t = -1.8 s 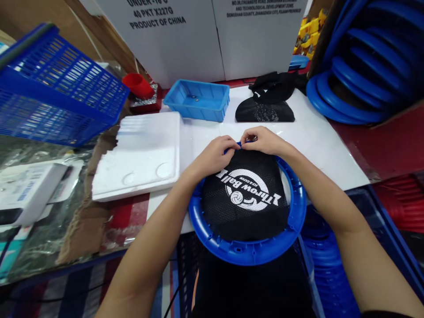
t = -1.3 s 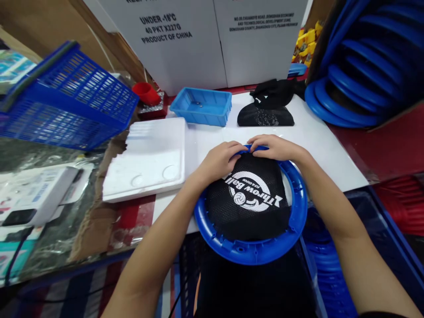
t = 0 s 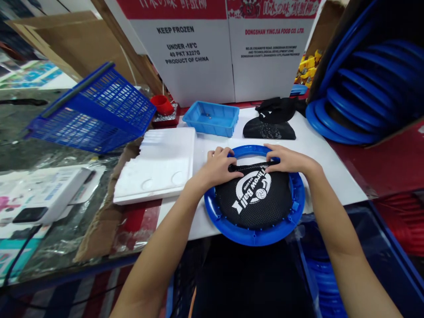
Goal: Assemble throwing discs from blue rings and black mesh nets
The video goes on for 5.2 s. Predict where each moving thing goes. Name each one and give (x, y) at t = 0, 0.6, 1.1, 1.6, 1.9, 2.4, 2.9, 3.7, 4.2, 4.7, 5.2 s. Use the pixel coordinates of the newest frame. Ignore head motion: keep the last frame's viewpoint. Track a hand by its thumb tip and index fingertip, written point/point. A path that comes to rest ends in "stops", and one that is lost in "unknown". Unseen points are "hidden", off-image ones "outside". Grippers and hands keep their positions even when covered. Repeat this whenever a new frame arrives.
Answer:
left hand: (243, 174)/(235, 168) (235, 159)/(235, 162) (234, 158)/(236, 156) (234, 158)/(235, 155) (232, 159)/(235, 156) (231, 159)/(235, 160) (243, 167)/(246, 163) (241, 154)/(241, 149) (240, 153)/(242, 149) (241, 153)/(243, 150) (242, 157)/(245, 157)
right hand: (266, 172)/(268, 166) (272, 155)/(273, 157) (270, 153)/(272, 155) (272, 153)/(277, 156) (272, 153)/(276, 155) (269, 156)/(272, 157) (261, 167)/(254, 159) (263, 150)/(265, 154) (263, 151)/(269, 154) (262, 152)/(268, 154) (263, 153)/(265, 155)

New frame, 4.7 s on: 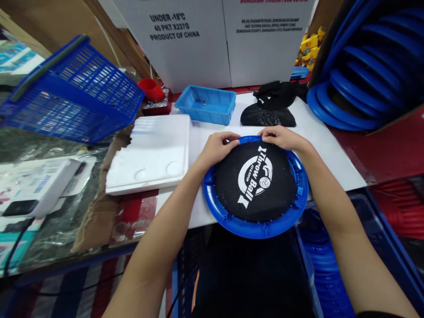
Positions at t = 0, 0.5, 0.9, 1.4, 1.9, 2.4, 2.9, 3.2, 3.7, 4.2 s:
blue plastic ring with pegs: (255, 186) (255, 188) (254, 189) (251, 190) (251, 190) (253, 190) (252, 190) (251, 190) (254, 206) (252, 205)
black Throw Ball mesh net: (255, 181) (254, 182) (253, 184) (250, 184) (251, 184) (252, 183) (251, 184) (251, 185) (252, 199) (251, 197)
left hand: (239, 141)/(241, 138) (240, 145)/(243, 145) (240, 151)/(245, 141) (241, 142)/(245, 142) (239, 143)/(245, 143) (239, 142)/(243, 141) (238, 142)/(242, 138) (236, 147)/(239, 145) (242, 152)/(244, 150) (241, 150)/(241, 145)
right hand: (261, 140)/(266, 142) (262, 141)/(263, 143) (257, 146)/(257, 145) (253, 140)/(255, 142) (253, 140)/(255, 142) (246, 142)/(243, 143) (243, 142)/(243, 145) (246, 143)/(246, 145) (246, 153)/(246, 155) (245, 151)/(246, 153)

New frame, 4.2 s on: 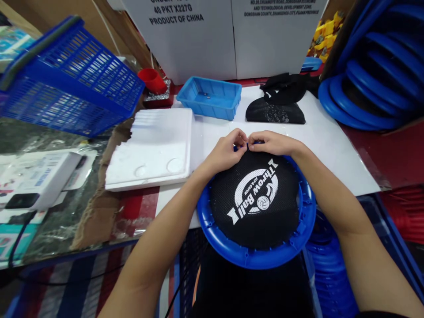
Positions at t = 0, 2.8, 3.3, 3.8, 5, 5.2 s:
blue plastic ring with pegs: (256, 207) (249, 180) (242, 183) hidden (242, 178) (242, 171)
black Throw Ball mesh net: (255, 199) (248, 175) (244, 177) hidden (243, 172) (243, 165)
left hand: (246, 148)/(246, 143) (239, 142)/(241, 142) (236, 136)/(235, 136) unknown

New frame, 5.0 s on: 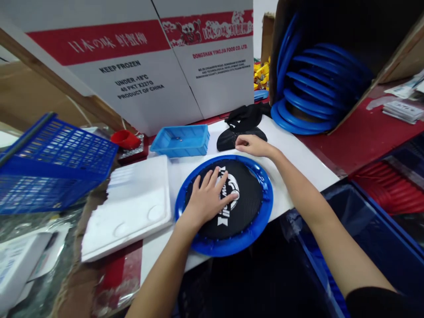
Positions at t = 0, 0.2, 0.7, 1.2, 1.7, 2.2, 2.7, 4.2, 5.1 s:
blue plastic ring with pegs: (224, 205) (222, 198) (237, 200) (235, 215) (233, 218) (233, 216) (234, 214) (236, 213) (237, 220)
black Throw Ball mesh net: (224, 199) (222, 193) (236, 194) (234, 211) (231, 213) (231, 210) (232, 209) (233, 208) (234, 214)
left hand: (235, 194)/(228, 173) (230, 182)/(216, 168) (212, 175)/(203, 176) (227, 185)/(225, 176) (212, 176)/(214, 176) (210, 171)/(212, 172) (209, 172)/(209, 165) (217, 172)/(221, 168) (215, 173)/(215, 164)
right hand: (237, 150)/(237, 150) (245, 169)/(248, 167) (252, 169)/(254, 167) (233, 178)/(236, 173) (230, 174)/(234, 170) (231, 170)/(235, 168) (232, 168)/(235, 168) (225, 166)/(227, 166) (226, 171)/(225, 171)

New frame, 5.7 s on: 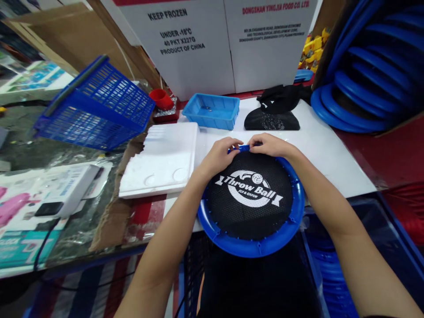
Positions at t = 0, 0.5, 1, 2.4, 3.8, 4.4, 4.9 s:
blue plastic ring with pegs: (251, 201) (245, 205) (251, 202) (252, 195) (257, 193) (256, 193) (265, 202)
black Throw Ball mesh net: (250, 194) (246, 197) (250, 195) (252, 189) (257, 188) (257, 187) (265, 194)
smooth blue plastic ring: hidden hidden hidden (352, 107) (297, 151) (277, 174) (280, 184)
left hand: (239, 150)/(243, 146) (253, 175)/(255, 155) (268, 201)/(266, 173) (249, 164)/(244, 147) (240, 153)/(240, 147) (234, 246)/(244, 220) (252, 240)/(259, 214)
right hand: (251, 151)/(249, 151) (250, 142)/(250, 145) (253, 133)/(255, 139) (332, 113)/(334, 107) (309, 196)/(300, 177) (298, 216)/(285, 199) (337, 247)/(325, 208)

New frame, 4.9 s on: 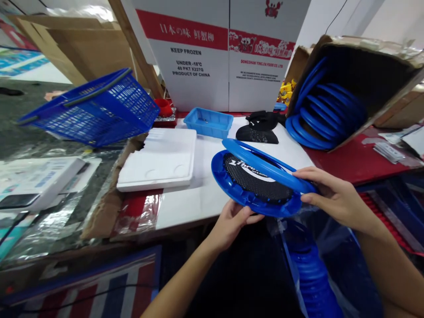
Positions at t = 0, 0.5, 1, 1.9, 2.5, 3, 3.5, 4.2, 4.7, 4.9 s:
blue plastic ring with pegs: (257, 183) (256, 197) (256, 204) (263, 210) (269, 216) (276, 218) (280, 217) (262, 205) (250, 199) (249, 200)
black Throw Ball mesh net: (257, 177) (256, 184) (253, 194) (261, 192) (268, 196) (272, 199) (275, 199) (263, 197) (251, 195) (251, 198)
smooth blue plastic ring: (268, 165) (257, 189) (274, 186) (263, 194) (270, 200) (276, 209) (279, 209) (262, 202) (250, 197) (249, 198)
left hand: (249, 205)/(252, 195) (253, 226)/(253, 213) (252, 219)/(257, 204) (246, 212)/(248, 212) (242, 215)/(256, 197) (251, 219)/(258, 205) (257, 219)/(261, 205) (252, 221)/(251, 219) (243, 229)/(230, 229) (241, 232)/(228, 231)
right hand: (300, 198)/(292, 175) (302, 234)/(292, 209) (322, 228)/(315, 201) (297, 233)/(288, 212) (315, 244)/(305, 213) (325, 251)/(308, 224) (326, 252)/(309, 227) (285, 249)/(272, 240) (270, 243)/(291, 218) (289, 222)/(284, 215)

